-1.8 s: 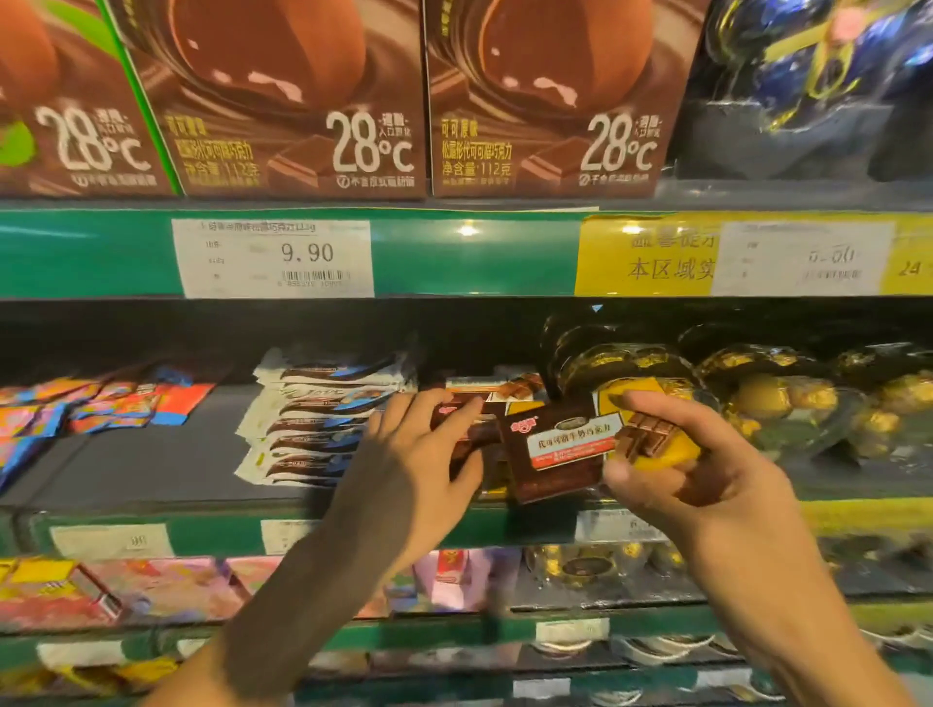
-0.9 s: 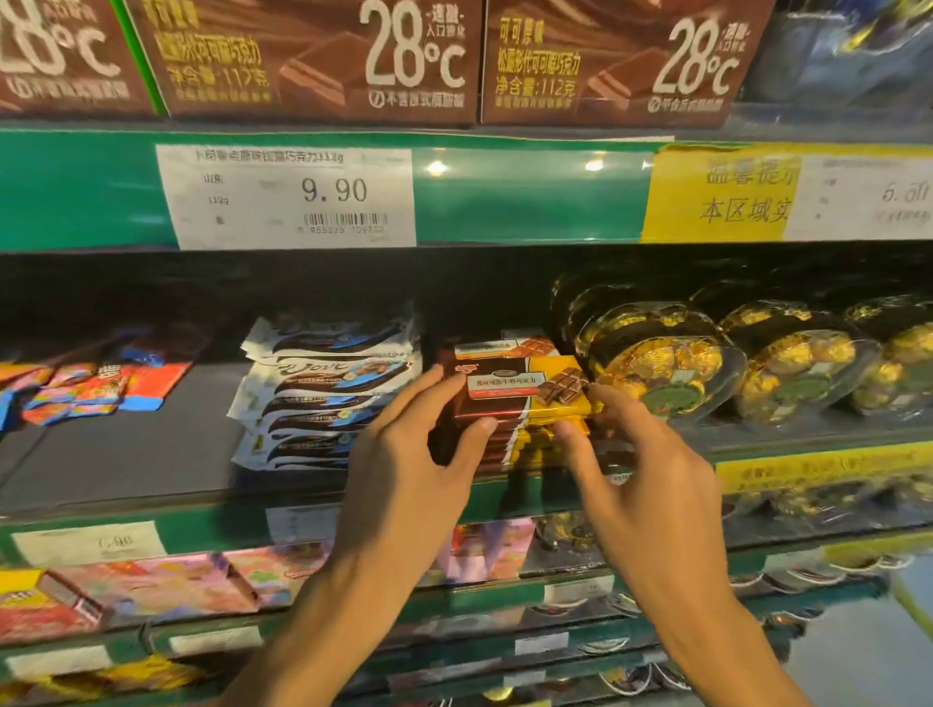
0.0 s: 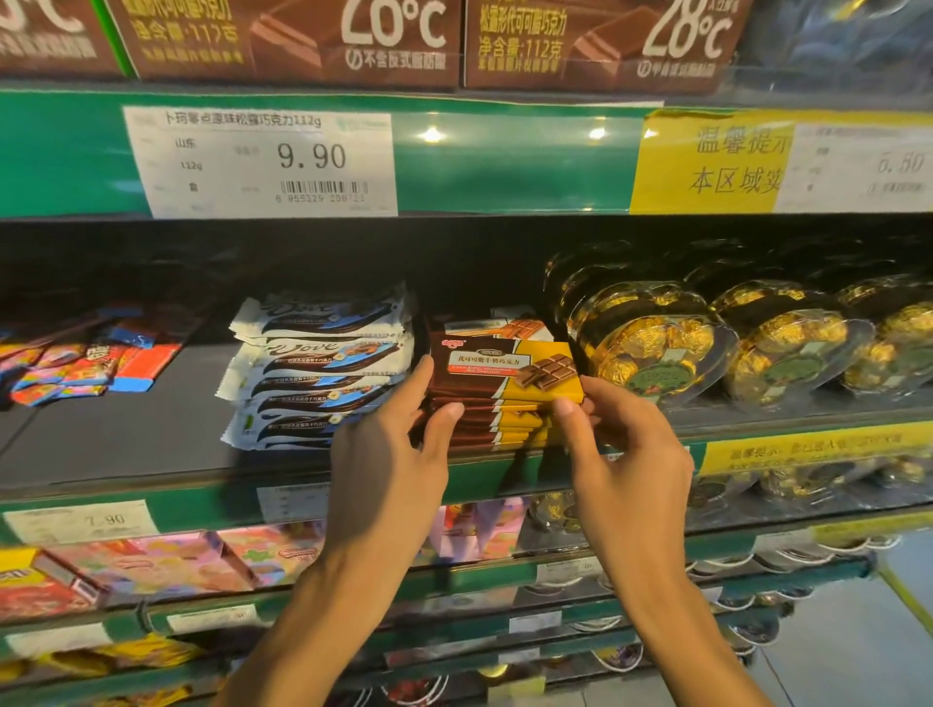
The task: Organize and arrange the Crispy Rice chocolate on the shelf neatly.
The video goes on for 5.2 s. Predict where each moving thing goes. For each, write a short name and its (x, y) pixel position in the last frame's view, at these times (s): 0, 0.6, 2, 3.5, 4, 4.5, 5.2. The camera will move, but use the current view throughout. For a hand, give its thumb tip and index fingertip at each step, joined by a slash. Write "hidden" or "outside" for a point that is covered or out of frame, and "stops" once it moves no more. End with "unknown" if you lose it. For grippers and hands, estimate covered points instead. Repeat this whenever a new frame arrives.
brown and yellow chocolate box: (504, 369) (513, 368) hidden (431, 359) (431, 359) hidden hidden
orange Crispy Rice bar with blue ends: hidden hidden hidden (167, 325) (87, 341) outside outside
left hand: (459, 411)/(424, 348) (484, 423)/(423, 351) (71, 366)/(49, 359) outside outside outside outside
right hand: (567, 400)/(578, 375) (552, 417)/(584, 381) (90, 378)/(133, 347) (158, 351)/(198, 356) (98, 389)/(93, 370) outside outside

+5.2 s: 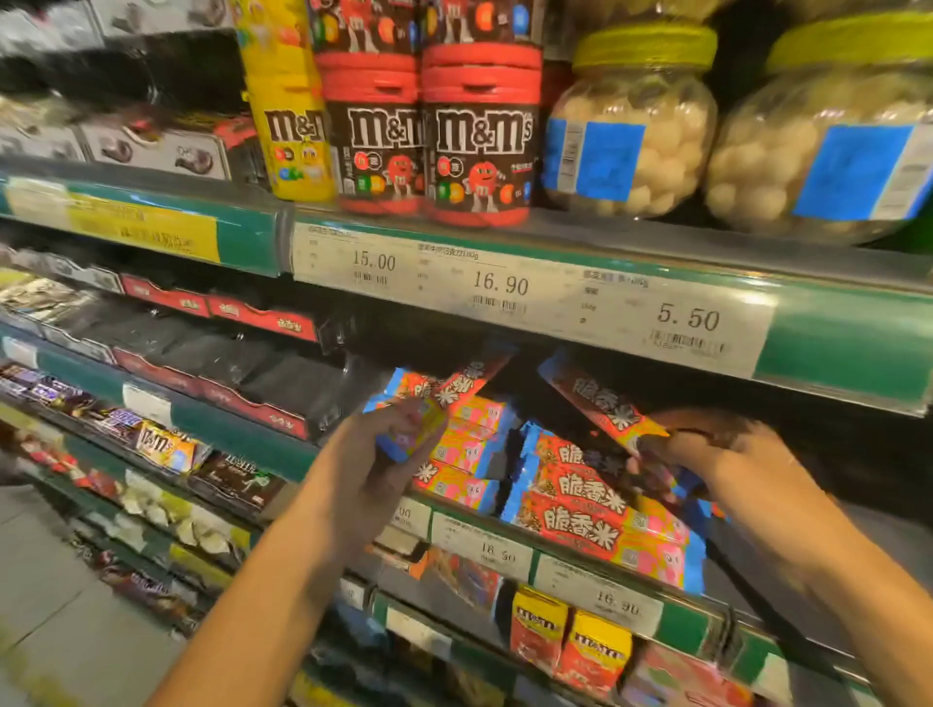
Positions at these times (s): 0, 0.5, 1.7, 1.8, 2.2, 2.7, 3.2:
orange Crispy Rice bar with blue ends: (449, 396) (349, 402) (392, 427) (393, 425) (407, 423) stops
orange Crispy Rice bar with blue ends: (612, 413) (454, 371) (423, 395) (424, 394) (410, 403) stops
left hand: (419, 425)/(423, 410) (357, 435)/(374, 420) (394, 454)/(399, 453) (392, 458)/(395, 456) (412, 449)/(408, 451) (552, 441)/(553, 424) (559, 459)/(557, 440)
right hand: (642, 445)/(641, 458) (488, 401)/(488, 411) (432, 398)/(429, 391) (436, 394)/(433, 385) (436, 396)/(435, 385) (693, 443)/(675, 445) (696, 432)/(699, 411)

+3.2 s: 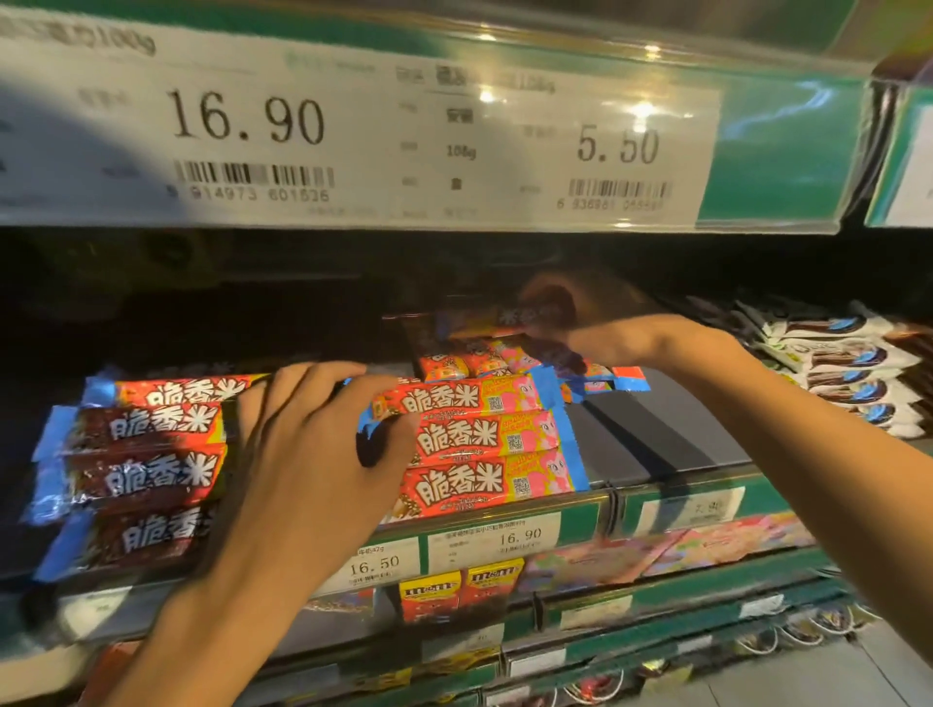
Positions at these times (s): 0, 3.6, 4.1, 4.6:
left hand: (413, 417)/(396, 393) (408, 418)/(392, 385) (413, 326)/(417, 371) (380, 318)/(395, 340)

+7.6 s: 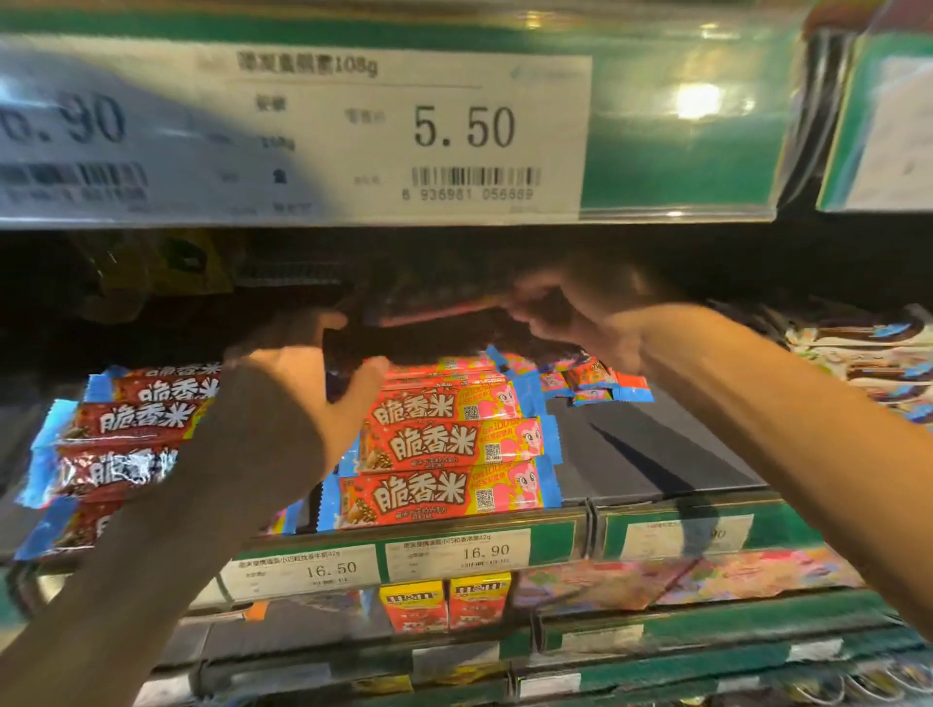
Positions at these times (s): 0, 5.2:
left hand: (391, 361)/(350, 356) (385, 405)/(376, 379)

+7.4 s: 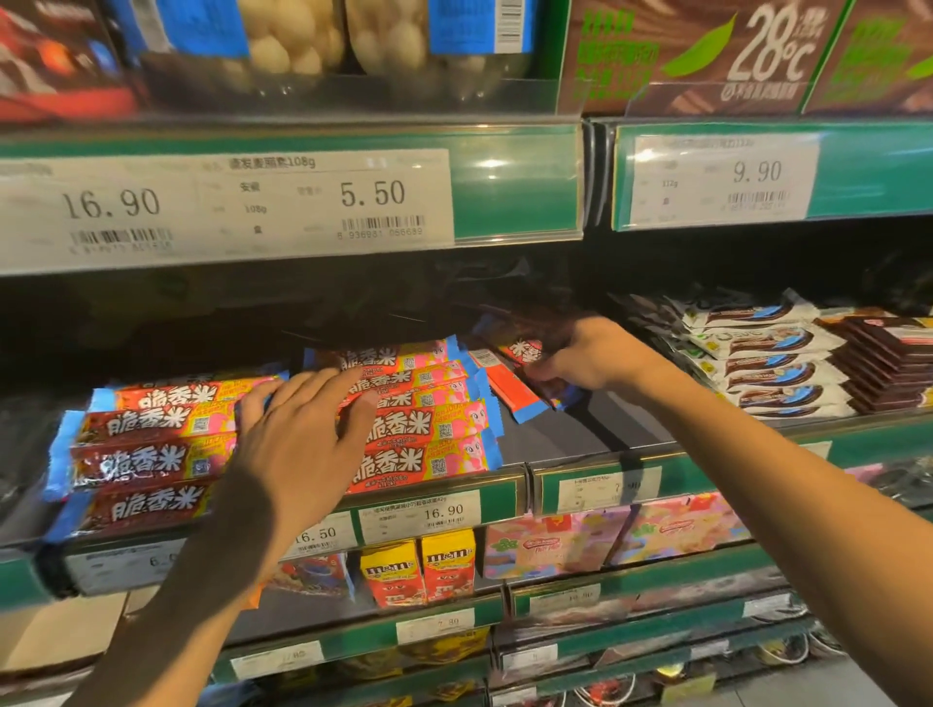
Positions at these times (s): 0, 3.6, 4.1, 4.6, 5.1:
orange Crispy Rice bar with blue ends: (525, 354) (524, 354) (468, 326) (397, 345) (392, 353)
right hand: (527, 372)/(542, 372) (549, 372)/(563, 379) (498, 329)/(500, 333) (517, 316)/(521, 336) (572, 354)/(595, 343)

